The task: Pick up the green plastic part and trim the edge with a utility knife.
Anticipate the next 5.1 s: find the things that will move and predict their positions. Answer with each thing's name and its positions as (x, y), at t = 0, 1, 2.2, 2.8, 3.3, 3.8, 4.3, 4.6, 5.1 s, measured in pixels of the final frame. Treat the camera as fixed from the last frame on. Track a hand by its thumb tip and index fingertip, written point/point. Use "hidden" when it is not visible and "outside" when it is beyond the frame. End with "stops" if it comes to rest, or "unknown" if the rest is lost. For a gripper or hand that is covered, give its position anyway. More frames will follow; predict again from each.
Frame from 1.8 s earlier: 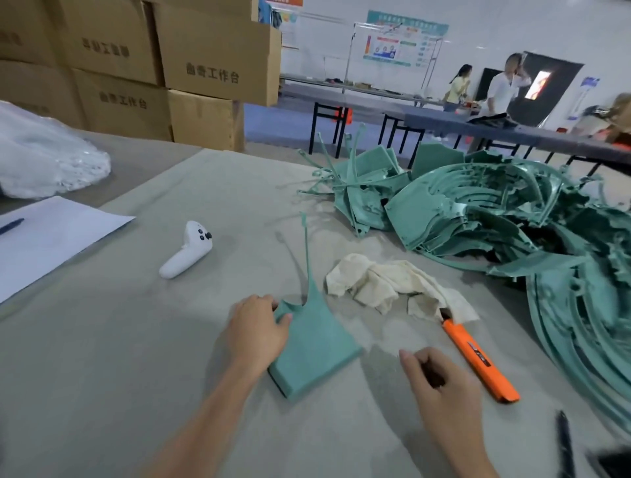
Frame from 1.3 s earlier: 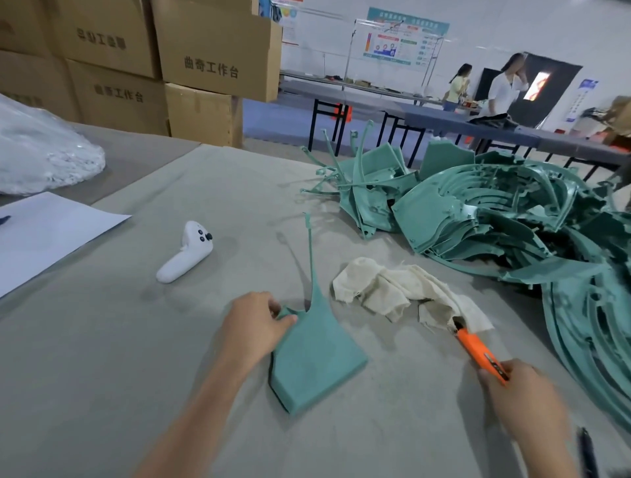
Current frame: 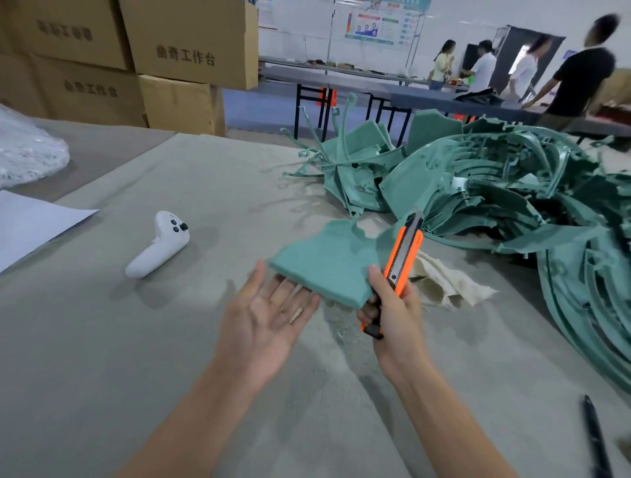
green plastic part with long thin arm: (339, 260) (272, 262) (257, 262) (256, 261) (271, 264) (273, 268) (277, 272) (272, 270) (262, 267)
orange utility knife: (396, 273) (364, 273) (332, 303) (333, 307) (370, 268) (376, 270) (393, 260) (376, 271) (341, 303)
left hand: (269, 260)/(301, 264) (285, 280)/(275, 285) (273, 276)/(259, 282) (274, 273)/(262, 278) (283, 281)/(273, 280) (283, 283)/(272, 285) (278, 291)/(261, 295) (278, 287)/(259, 292) (271, 283)/(251, 289)
right hand: (367, 267)/(383, 287) (358, 286)/(353, 268) (331, 311)/(321, 283) (331, 316)/(322, 286) (365, 280)/(364, 255) (374, 278)/(374, 249) (389, 271)/(391, 241) (374, 279)/(371, 251) (340, 311)/(331, 280)

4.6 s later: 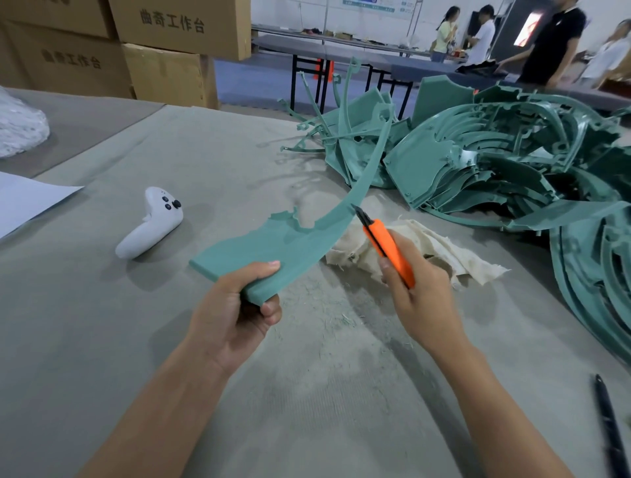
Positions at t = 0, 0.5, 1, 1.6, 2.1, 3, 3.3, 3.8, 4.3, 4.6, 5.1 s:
green plastic part with long thin arm: (276, 247) (265, 244) (261, 242) (271, 244) (271, 245) (348, 246) (363, 255) (300, 237) (282, 241) (288, 240) (290, 243)
orange utility knife: (386, 248) (350, 282) (343, 282) (364, 259) (359, 263) (423, 257) (429, 256) (410, 247) (360, 262) (371, 253) (368, 252)
left hand: (281, 266)/(262, 271) (274, 261)/(253, 268) (275, 256)/(255, 265) (280, 258)/(262, 264) (281, 257)/(265, 263) (288, 251)/(264, 240) (350, 309)/(319, 234) (272, 265)/(287, 266) (270, 259)/(251, 280) (269, 259)/(262, 272) (270, 261)/(269, 273)
right hand: (383, 257)/(380, 227) (348, 290)/(338, 258) (339, 289)/(326, 257) (360, 271)/(352, 244) (353, 276)/(349, 244) (385, 248)/(409, 271) (392, 245)/(408, 270) (404, 240)/(389, 237) (354, 276)/(345, 262) (365, 269)/(355, 254) (360, 268)/(351, 253)

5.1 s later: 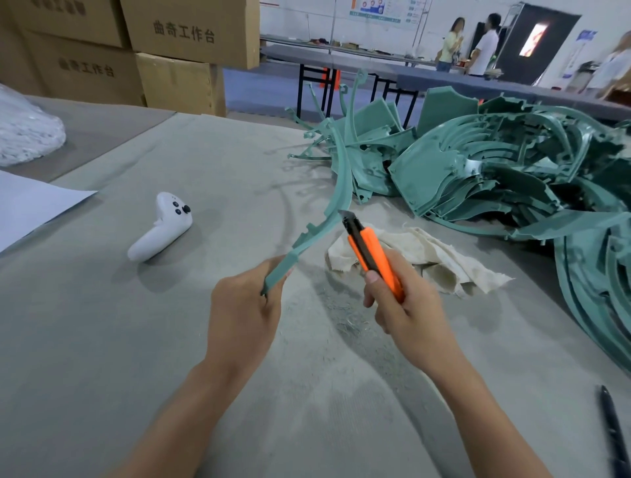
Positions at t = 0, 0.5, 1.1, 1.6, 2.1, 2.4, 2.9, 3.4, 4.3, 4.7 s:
green plastic part with long thin arm: (298, 248) (286, 247) (301, 251) (279, 247) (310, 253) (316, 254) (313, 256) (299, 250) (326, 265) (295, 250)
orange utility knife: (375, 258) (348, 284) (385, 257) (330, 300) (403, 258) (412, 252) (406, 251) (360, 277) (432, 242) (375, 269)
left hand: (278, 266)/(277, 278) (269, 265)/(269, 281) (280, 268)/(274, 273) (259, 271)/(271, 272) (294, 269)/(302, 293) (297, 273)/(290, 308) (298, 275)/(274, 309) (285, 267)/(279, 280) (306, 282)/(298, 311) (284, 267)/(273, 281)
right hand: (366, 274)/(357, 259) (346, 297)/(333, 273) (376, 271)/(369, 259) (329, 310)/(315, 294) (397, 271)/(387, 258) (405, 265)/(397, 257) (398, 263)/(392, 249) (358, 292)/(346, 271) (424, 253)/(418, 247) (370, 283)/(360, 272)

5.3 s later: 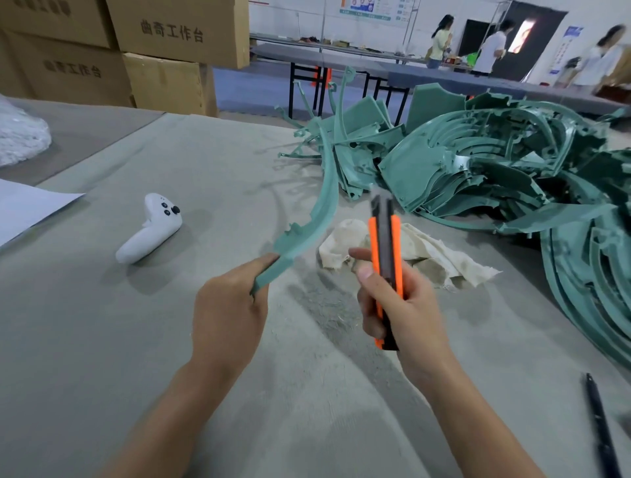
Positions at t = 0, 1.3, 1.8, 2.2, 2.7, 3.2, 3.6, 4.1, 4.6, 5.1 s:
green plastic part with long thin arm: (293, 244) (340, 290) (278, 239) (328, 246) (301, 265) (271, 245) (268, 247) (270, 206) (275, 220) (269, 226)
orange utility knife: (385, 270) (421, 261) (415, 262) (413, 263) (349, 322) (408, 264) (371, 262) (353, 272) (379, 239) (374, 249)
left hand: (260, 278)/(275, 267) (303, 288)/(311, 293) (259, 264)/(273, 259) (309, 269)/(310, 275) (298, 265)/(320, 258) (277, 261)/(269, 241) (265, 258)/(255, 230) (262, 213)/(264, 196) (264, 226)/(267, 212) (261, 230)/(262, 210)
right hand: (361, 272)/(349, 262) (385, 279)/(392, 282) (405, 246)/(370, 253) (374, 266)/(386, 269) (363, 316)/(333, 297) (402, 254)/(390, 253) (366, 275)/(359, 257) (351, 285)/(342, 263) (373, 252)/(369, 246) (367, 261)/(363, 246)

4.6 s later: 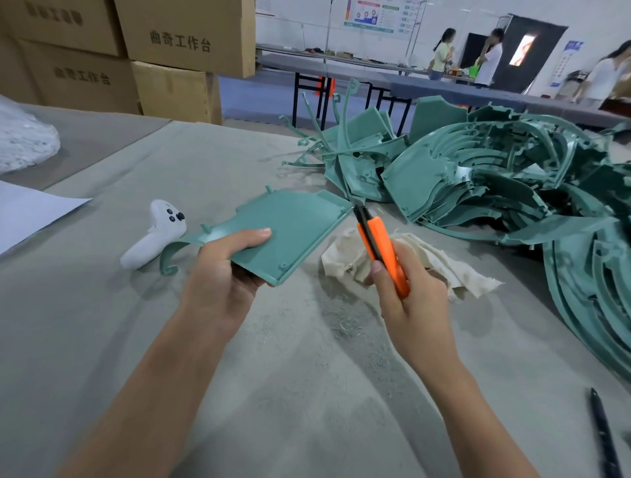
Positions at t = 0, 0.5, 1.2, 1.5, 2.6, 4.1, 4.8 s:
green plastic part with long thin arm: (279, 229) (273, 234) (272, 232) (265, 228) (265, 227) (321, 251) (345, 253)
orange utility knife: (382, 249) (377, 259) (368, 270) (342, 288) (353, 272) (452, 269) (466, 269)
left hand: (269, 234)/(272, 220) (265, 239)/(266, 218) (261, 238)/(261, 216) (257, 235)/(257, 214) (259, 233)/(258, 212) (321, 281)/(317, 238) (318, 289)/(321, 238)
right hand: (375, 262)/(371, 256) (370, 270)/(366, 255) (362, 281)/(355, 261) (341, 299)/(334, 272) (346, 287)/(340, 263) (421, 256)/(417, 280) (427, 257)/(410, 246)

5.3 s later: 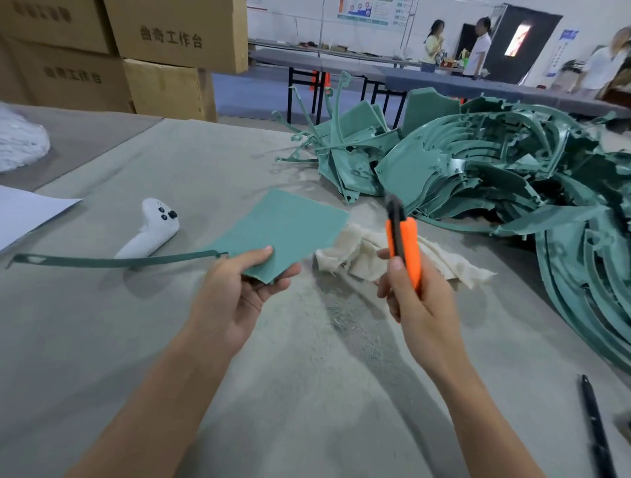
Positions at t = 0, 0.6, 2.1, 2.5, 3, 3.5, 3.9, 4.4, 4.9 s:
green plastic part with long thin arm: (278, 230) (273, 235) (275, 230) (277, 231) (275, 227) (276, 221) (275, 219) (330, 292) (344, 239)
orange utility knife: (404, 248) (364, 271) (381, 265) (381, 262) (387, 260) (384, 273) (382, 274) (404, 275) (414, 285)
left hand: (273, 251)/(278, 240) (268, 252)/(273, 242) (264, 247)/(271, 238) (265, 247)/(273, 239) (264, 244)/(271, 234) (265, 240)/(272, 228) (265, 241)/(272, 228) (314, 304)/(313, 301) (354, 281)/(349, 274)
right hand: (390, 254)/(374, 257) (359, 284)/(364, 285) (370, 278)/(361, 279) (370, 271)/(367, 281) (377, 271)/(369, 271) (375, 272)/(361, 269) (372, 270)/(359, 272) (369, 272)/(378, 293) (377, 264)/(391, 281)

